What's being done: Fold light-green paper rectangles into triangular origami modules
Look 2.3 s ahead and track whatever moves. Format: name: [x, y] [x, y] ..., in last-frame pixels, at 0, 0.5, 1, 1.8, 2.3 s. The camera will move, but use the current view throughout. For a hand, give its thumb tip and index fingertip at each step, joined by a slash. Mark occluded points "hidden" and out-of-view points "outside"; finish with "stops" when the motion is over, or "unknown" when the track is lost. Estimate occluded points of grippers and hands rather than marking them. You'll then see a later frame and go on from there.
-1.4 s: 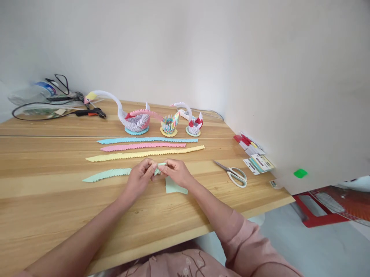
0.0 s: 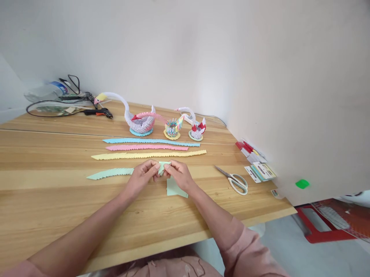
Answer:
left hand: [160, 165]/[159, 173] [160, 165]/[159, 171] [163, 168]/[160, 171] [160, 164]/[161, 157] [164, 168]/[163, 159]
right hand: [165, 166]/[166, 173] [166, 164]/[166, 172] [165, 164]/[165, 165] [165, 166]/[161, 160] [165, 164]/[162, 161]

